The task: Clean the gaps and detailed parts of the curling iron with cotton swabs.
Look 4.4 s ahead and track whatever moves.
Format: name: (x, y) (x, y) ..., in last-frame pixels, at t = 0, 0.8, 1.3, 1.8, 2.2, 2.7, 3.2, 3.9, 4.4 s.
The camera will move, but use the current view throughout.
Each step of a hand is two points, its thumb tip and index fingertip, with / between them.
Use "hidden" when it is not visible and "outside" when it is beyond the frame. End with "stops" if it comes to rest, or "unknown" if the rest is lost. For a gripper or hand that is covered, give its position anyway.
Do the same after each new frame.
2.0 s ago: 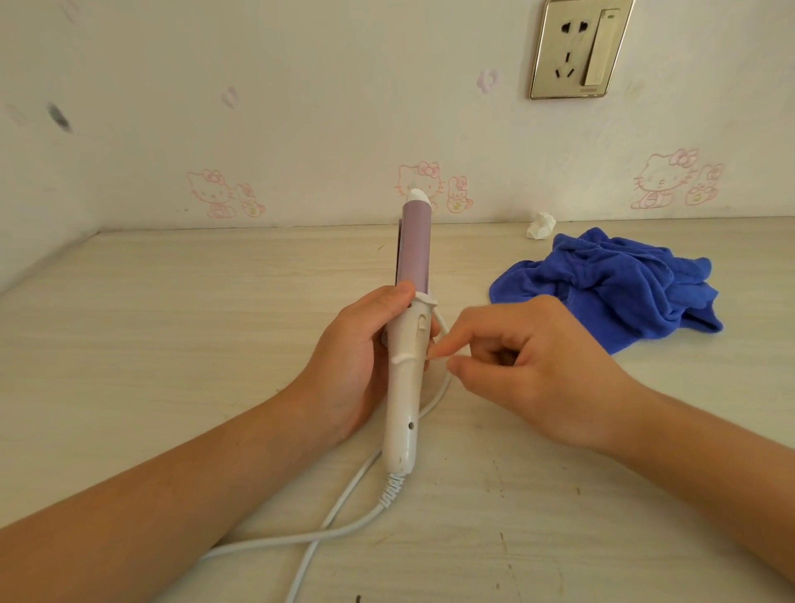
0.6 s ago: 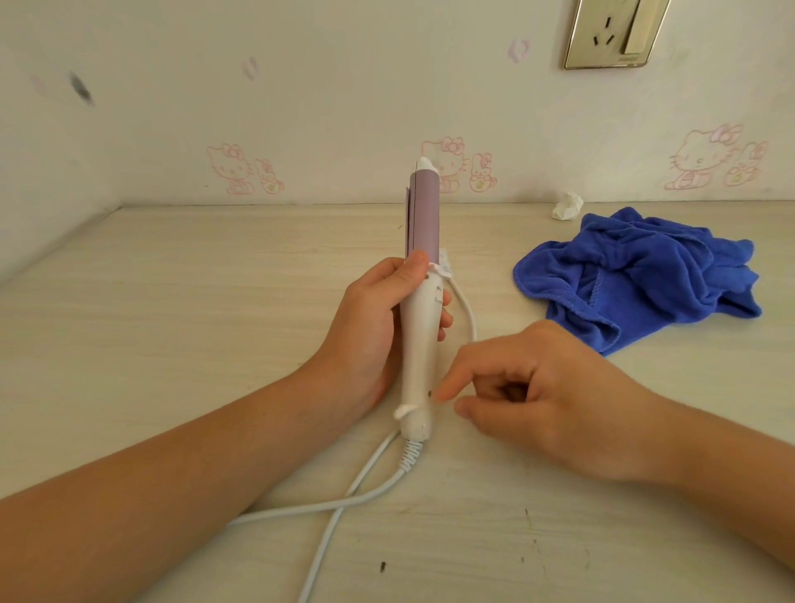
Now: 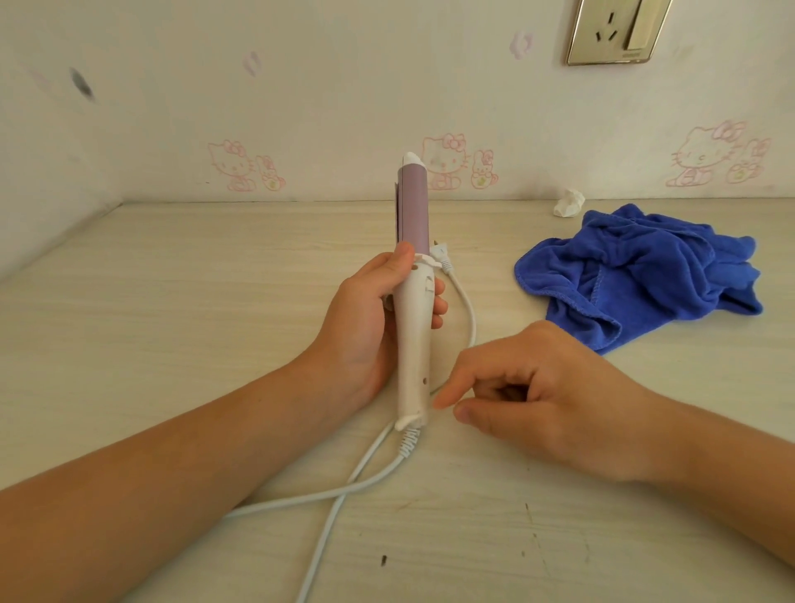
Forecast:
white and purple curling iron: (414, 285) (421, 290) (429, 299) (438, 304) (436, 311) (441, 318) (441, 322) (434, 319) (422, 309)
cotton swab: (431, 412) (441, 350) (452, 318) (461, 319) (453, 334) (450, 338) (470, 302) (455, 317) (435, 382)
left hand: (412, 244)/(431, 266) (407, 250)/(447, 276) (451, 254)/(448, 280) (447, 257)/(472, 276) (438, 267)/(470, 275) (445, 270)/(474, 294) (455, 281)/(478, 292) (437, 280)/(478, 284) (420, 272)/(457, 273)
right hand: (458, 404)/(447, 412) (465, 361)/(454, 365) (468, 329)/(459, 332) (479, 322)/(467, 326) (472, 329)/(458, 335) (474, 336)/(463, 343) (487, 308)/(477, 311) (477, 324)/(469, 329) (463, 382)/(451, 386)

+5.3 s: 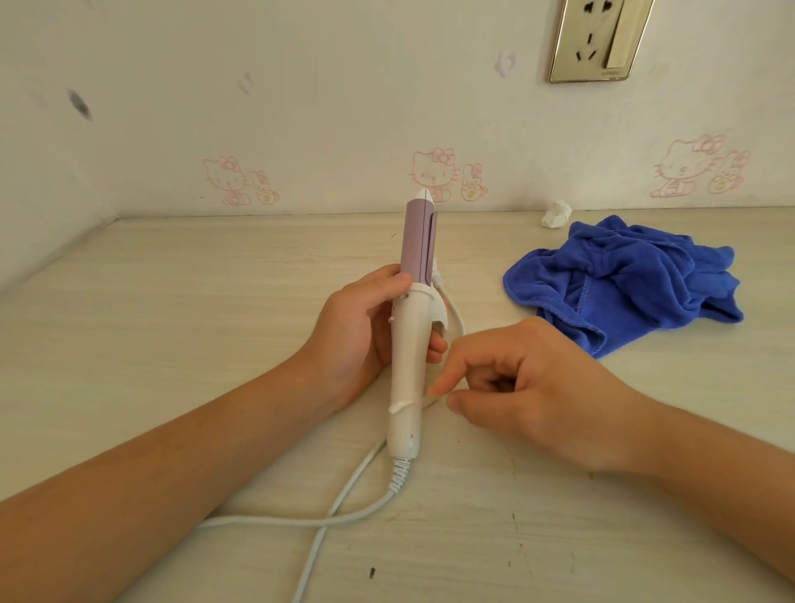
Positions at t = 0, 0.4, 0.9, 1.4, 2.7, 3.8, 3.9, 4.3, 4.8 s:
cotton swab: (426, 399) (425, 397) (432, 383) (422, 423) (428, 346) (467, 317) (467, 313) (463, 316) (469, 299)
left hand: (409, 278)/(437, 284) (414, 276)/(453, 273) (441, 294)/(444, 281) (423, 283)/(430, 277) (414, 281)/(443, 273) (418, 280)/(444, 272) (417, 279)/(443, 272) (413, 278)/(444, 272) (419, 277)/(449, 264)
right hand: (451, 402)/(442, 408) (449, 398)/(439, 401) (454, 385)/(442, 391) (444, 414)/(433, 421) (446, 345)/(437, 353) (488, 317)/(478, 322) (488, 313)/(477, 320) (483, 319)/(474, 326) (488, 305)/(480, 311)

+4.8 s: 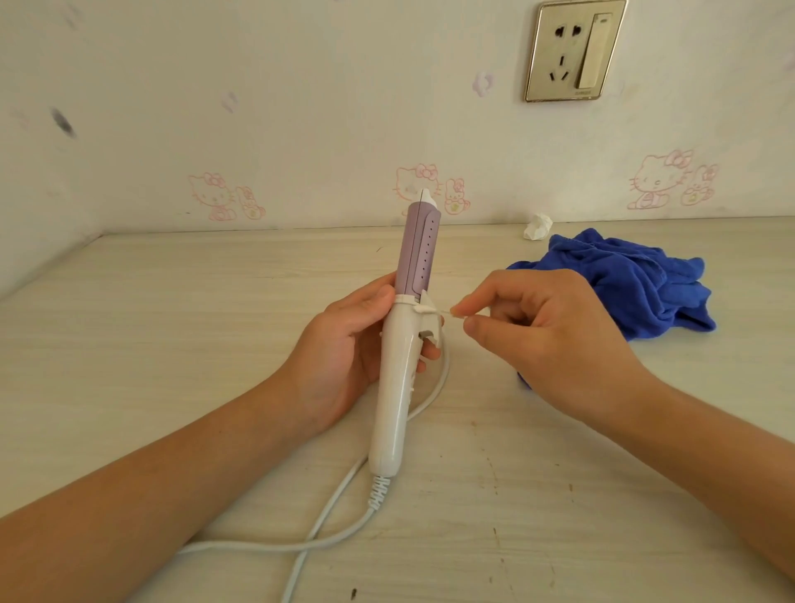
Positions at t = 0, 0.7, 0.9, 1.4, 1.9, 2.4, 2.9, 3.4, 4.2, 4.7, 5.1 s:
white and purple curling iron: (402, 329) (403, 332) (402, 333) (399, 328) (402, 321) (392, 324) (392, 329) (409, 336) (402, 324) (419, 341) (420, 349)
cotton swab: (450, 313) (428, 344) (425, 348) (413, 365) (419, 350) (412, 366) (435, 348) (437, 342) (455, 326) (455, 308) (456, 302)
left hand: (400, 293)/(431, 279) (387, 296)/(424, 288) (385, 297)/(421, 289) (381, 296)/(422, 289) (386, 284)/(428, 279) (439, 323)/(420, 311) (406, 309)/(417, 313) (419, 313)/(439, 315) (421, 309)/(431, 306) (443, 335)/(451, 328) (447, 340)/(455, 338)
right hand: (468, 319)/(460, 326) (440, 342)/(438, 349) (442, 348)/(438, 354) (433, 369)/(427, 377) (435, 354)/(430, 359) (431, 368)/(421, 375) (450, 346)/(445, 353) (442, 346)/(441, 353) (468, 326)/(470, 336) (474, 314)/(472, 322) (474, 307)/(469, 316)

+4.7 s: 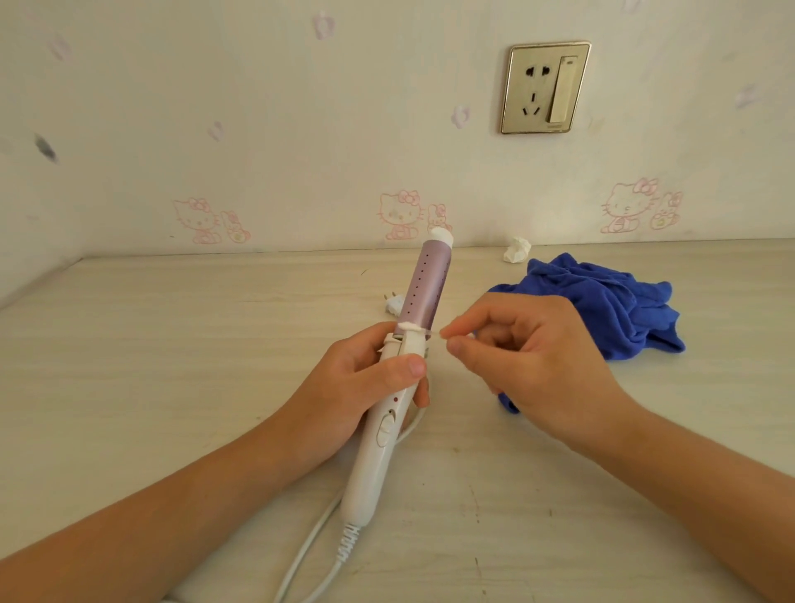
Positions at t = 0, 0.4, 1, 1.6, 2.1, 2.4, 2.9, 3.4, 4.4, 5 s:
cotton swab: (435, 334) (436, 329) (453, 314) (460, 307) (466, 291) (465, 293) (450, 314) (461, 301) (464, 302) (448, 317)
left hand: (423, 362)/(431, 354) (426, 368)/(436, 364) (428, 370)/(431, 363) (430, 374)/(436, 356) (443, 387)/(450, 326) (440, 379)/(440, 319) (438, 383)/(435, 317) (440, 388)/(439, 321) (428, 389)/(428, 345) (398, 335)/(431, 342)
right hand: (453, 340)/(452, 348) (453, 333)/(449, 342) (470, 322)/(465, 329) (478, 313)/(471, 320) (492, 298)/(471, 291) (492, 298)/(462, 284) (472, 319)/(446, 316) (483, 307)/(460, 304) (483, 309)/(464, 307) (470, 320)/(444, 312)

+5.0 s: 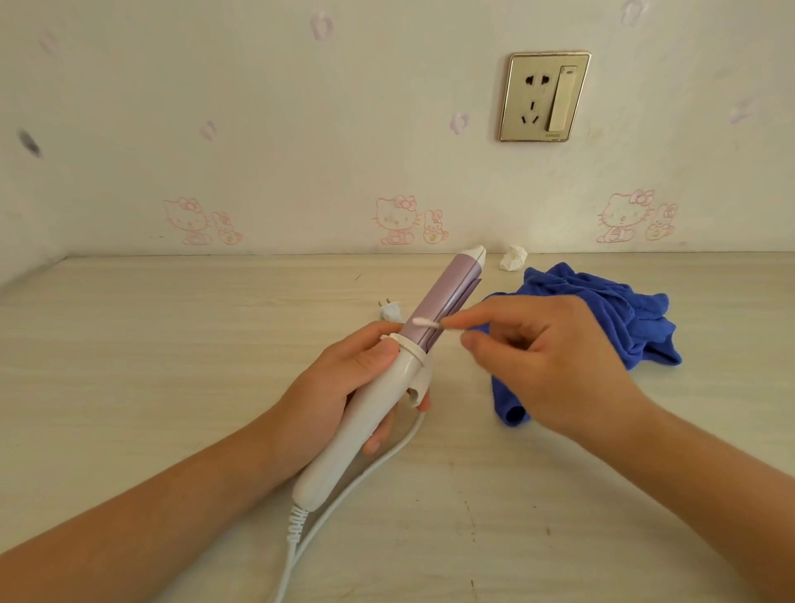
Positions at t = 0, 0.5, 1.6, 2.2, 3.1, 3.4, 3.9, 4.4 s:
cotton swab: (445, 327) (448, 321) (466, 301) (490, 277) (450, 317) (480, 291) (442, 328) (467, 299)
left hand: (394, 345)/(427, 352) (408, 360)/(423, 367) (418, 379)/(423, 365) (425, 386)/(433, 373) (405, 360)/(427, 337) (402, 368)/(427, 343) (417, 381)/(430, 363) (424, 389)/(427, 329)
right hand: (468, 330)/(442, 322) (469, 328)/(444, 322) (484, 312)/(464, 307) (509, 290)/(487, 282) (468, 330)/(447, 323) (493, 304)/(473, 297) (462, 339)/(439, 340) (489, 307)/(466, 302)

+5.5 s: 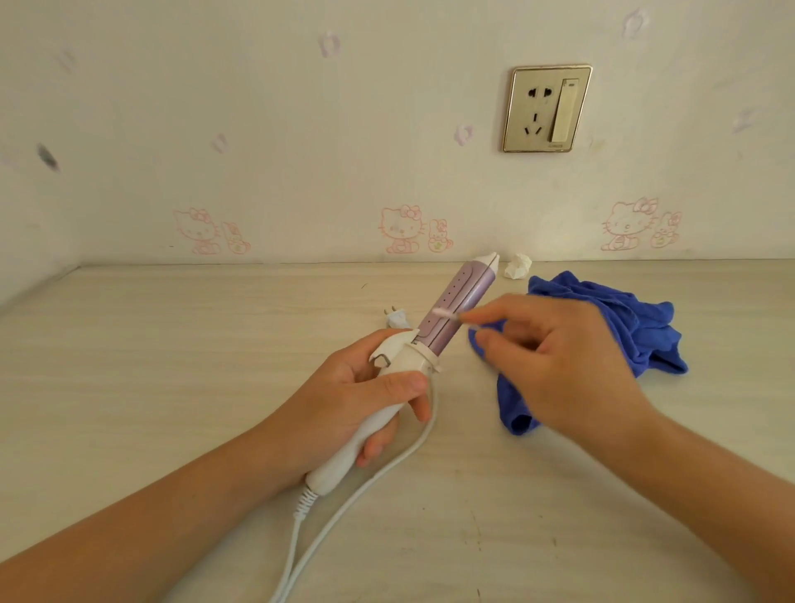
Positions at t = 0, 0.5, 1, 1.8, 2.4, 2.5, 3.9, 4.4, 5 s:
cotton swab: (462, 320) (476, 303) (494, 282) (521, 256) (509, 276) (508, 280) (450, 343) (449, 342) (442, 351)
left hand: (422, 373)/(438, 350) (387, 329)/(430, 390) (399, 337)/(422, 383) (409, 368)/(413, 388) (422, 371)/(418, 397) (413, 362)/(419, 402) (416, 369)/(411, 390) (414, 367)/(413, 390) (410, 363)/(409, 387)
right hand: (481, 329)/(459, 327) (493, 314)/(470, 304) (515, 294)/(496, 290) (537, 274)/(526, 271) (518, 291)/(514, 295) (519, 291)/(515, 295) (464, 351)/(451, 352) (466, 348)/(453, 347) (458, 361)/(441, 358)

